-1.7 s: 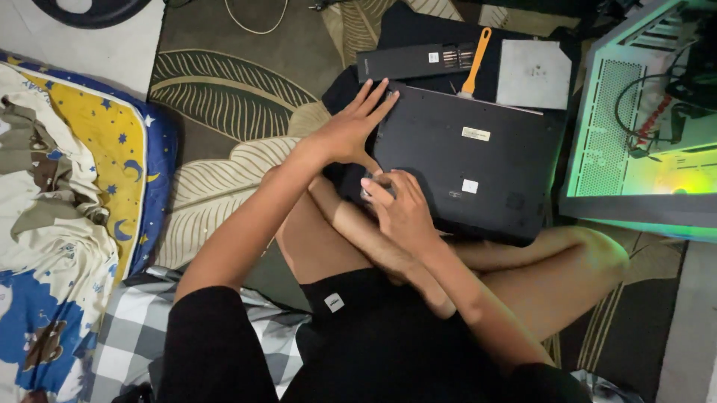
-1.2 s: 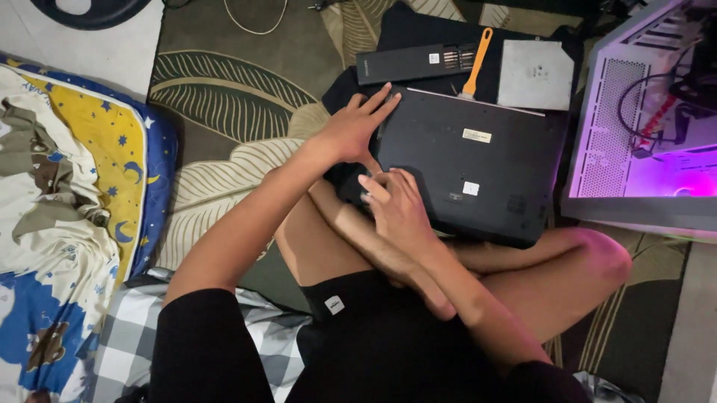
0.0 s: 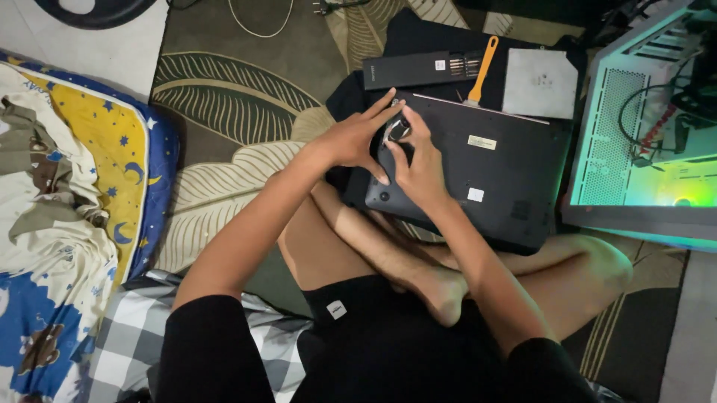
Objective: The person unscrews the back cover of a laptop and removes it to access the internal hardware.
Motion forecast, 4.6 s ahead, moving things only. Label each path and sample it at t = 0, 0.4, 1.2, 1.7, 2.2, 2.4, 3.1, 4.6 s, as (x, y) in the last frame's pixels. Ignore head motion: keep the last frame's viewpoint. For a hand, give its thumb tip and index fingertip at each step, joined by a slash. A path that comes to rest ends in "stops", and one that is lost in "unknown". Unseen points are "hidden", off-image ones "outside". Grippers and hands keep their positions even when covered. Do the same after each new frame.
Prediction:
black and silver screwdriver: (395, 129) (383, 146) stops
right hand: (392, 141)/(411, 105) (381, 151)/(378, 127) (378, 147)/(381, 121) (377, 150)/(379, 122) (376, 152)/(377, 128) (376, 151)/(382, 125) (382, 147)/(387, 120) (378, 150)/(377, 128)

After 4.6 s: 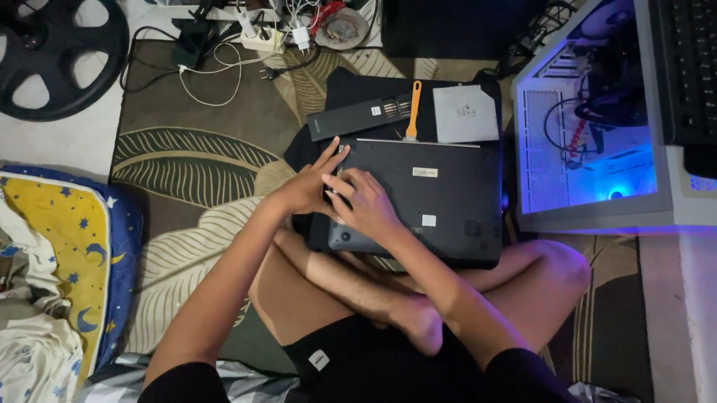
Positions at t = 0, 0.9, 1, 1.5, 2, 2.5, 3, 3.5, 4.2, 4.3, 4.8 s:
black laptop back cover: (419, 200) (419, 200) (419, 200) (419, 200) (419, 200) (419, 200) (418, 199) (422, 202) (182, 112) (171, 123) (272, 135)
black and silver screwdriver: (330, 189) (333, 189) (366, 157) (358, 120) (356, 129) (437, 158) (459, 189) (516, 188) (504, 238) (495, 238) (482, 241)
left hand: (336, 218)/(347, 148) (339, 220)/(346, 147) (341, 224)/(347, 147) (343, 226)/(347, 163) (341, 227)/(344, 165) (350, 223)/(343, 173) (354, 171)/(343, 174) (369, 180)/(361, 172) (169, 210)/(156, 187) (175, 202)/(155, 197) (273, 185)/(266, 186)
right hand: (330, 193)/(324, 174) (333, 191)/(335, 179) (353, 164)/(381, 139) (348, 131)/(364, 97) (341, 138)/(351, 104) (420, 154)/(423, 145) (443, 184)/(444, 169) (503, 177)/(499, 166) (493, 221)/(490, 219) (482, 221)/(481, 217) (467, 226)/(468, 222)

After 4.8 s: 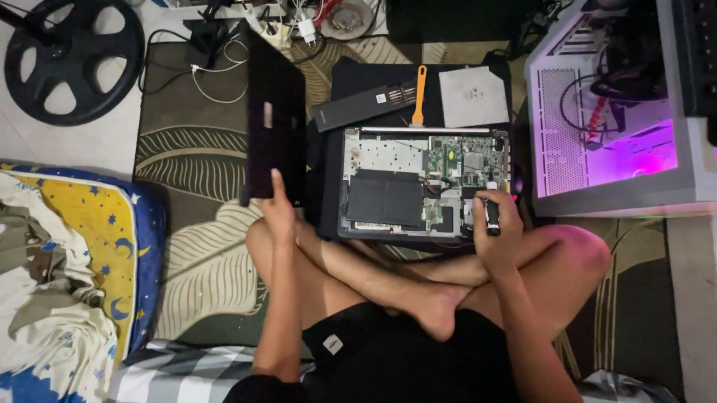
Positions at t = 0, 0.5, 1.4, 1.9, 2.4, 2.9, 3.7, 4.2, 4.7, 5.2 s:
black laptop back cover: (274, 118) (311, 130) (313, 139) (314, 140) (319, 137) stops
black and silver screwdriver: (492, 215) (486, 215) (487, 212) (485, 213) (491, 211) (475, 200) hidden hidden hidden (452, 178)
small orange brush: (419, 96) (419, 96) (419, 96) (419, 96) (419, 96) (419, 96) (419, 96) (419, 96) (419, 96) (431, 78)
left hand: (279, 168)/(274, 170) (315, 185)/(317, 188) (312, 216)/(313, 213) (319, 215)/(311, 189) (291, 190)/(280, 175) (400, 183)/(399, 164) (400, 182)/(399, 165) (401, 181)/(399, 165) (399, 177)/(390, 160) (399, 173)/(390, 162)
right hand: (476, 200)/(477, 196) (470, 201)/(473, 196) (467, 199)/(472, 196) (465, 201)/(469, 196) (476, 201)/(479, 190) (445, 204)/(464, 179) (440, 177)/(445, 183) (437, 189)/(441, 193) (446, 158)/(452, 159) (421, 95)/(435, 106)

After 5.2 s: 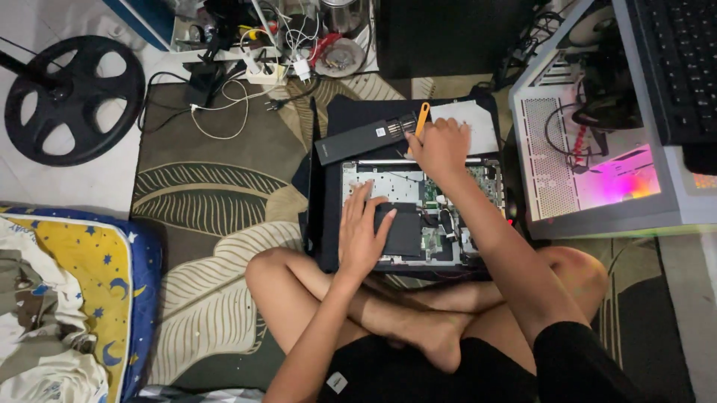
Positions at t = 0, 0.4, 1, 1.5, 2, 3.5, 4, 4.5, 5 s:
small orange brush: (421, 121) (418, 114) (460, 216) (431, 226) (438, 209) (393, 315) (422, 230) (436, 273) (490, 240)
flat black laptop battery: (388, 229) (388, 229) (397, 227) (392, 243) (391, 235) (414, 244) (411, 264) (404, 253) (417, 253)
left hand: (395, 212)/(386, 201) (392, 208)/(386, 200) (393, 203)/(387, 200) (361, 218)/(366, 212) (349, 228)/(364, 217) (372, 219)/(391, 226) (367, 219)/(391, 230) (356, 215)/(379, 218) (371, 228)/(377, 226)
right hand: (413, 136)/(427, 145) (418, 131)/(426, 140) (447, 214)/(441, 217) (417, 225)/(414, 227) (421, 209)/(422, 206) (388, 320)/(388, 298) (425, 237)/(425, 239) (423, 271)/(428, 273) (488, 229)/(462, 235)

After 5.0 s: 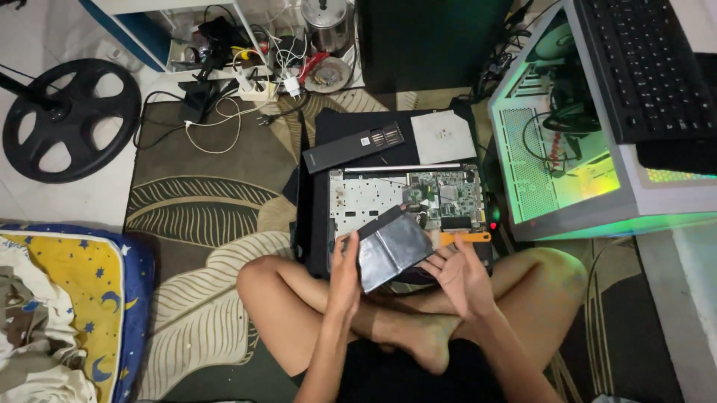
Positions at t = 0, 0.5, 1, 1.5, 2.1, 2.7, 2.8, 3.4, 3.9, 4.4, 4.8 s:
small orange brush: (462, 237) (423, 273) (390, 255) (407, 305) (410, 277) (420, 276) (422, 276) (432, 275) (473, 222) (465, 221) (449, 225)
flat black laptop battery: (392, 250) (384, 258) (384, 280) (378, 261) (372, 260) (397, 256) (404, 259) (392, 269) (384, 265) (382, 262) (407, 245)
left hand: (352, 233)/(359, 232) (350, 256)/(395, 236) (358, 256)/(399, 241) (337, 241)/(384, 218) (332, 239)/(367, 215) (364, 240)/(410, 233) (362, 240)/(407, 232) (361, 240)/(407, 227) (340, 239)/(396, 224) (337, 239)/(392, 224) (406, 246)/(385, 214)
right hand: (460, 229)/(437, 236) (407, 275)/(387, 275) (391, 272)/(392, 270) (390, 307)/(396, 307) (409, 298)/(410, 301) (390, 288)/(377, 271) (369, 311)/(380, 307) (411, 268)/(414, 272) (471, 240)/(491, 228) (473, 248)/(447, 240) (433, 279)/(433, 254)

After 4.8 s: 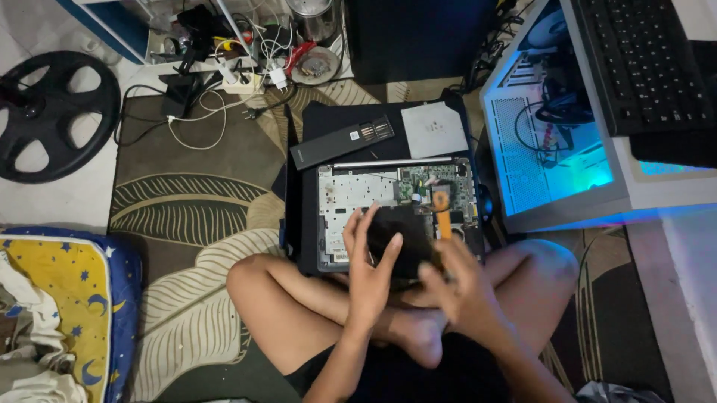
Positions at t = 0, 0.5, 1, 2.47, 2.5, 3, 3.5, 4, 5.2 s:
small orange brush: (444, 218) (501, 117) (469, 106) (367, 199) stops
flat black laptop battery: (401, 240) (453, 128) (430, 131) stops
left hand: (400, 241)/(378, 209) (376, 231)/(376, 210) (386, 241)/(383, 211) (385, 239)/(380, 211) (386, 240)/(382, 213) (386, 238)/(383, 216) (386, 238)/(383, 217) (385, 236)/(384, 215) (393, 230)/(394, 227)
right hand: (428, 274)/(428, 249) (493, 126)/(484, 144) (452, 125)/(466, 135) (425, 196)/(426, 190) (430, 194)/(432, 188) (429, 200)/(433, 196) (426, 196)/(430, 192) (426, 189)/(433, 184) (405, 226)/(396, 218)

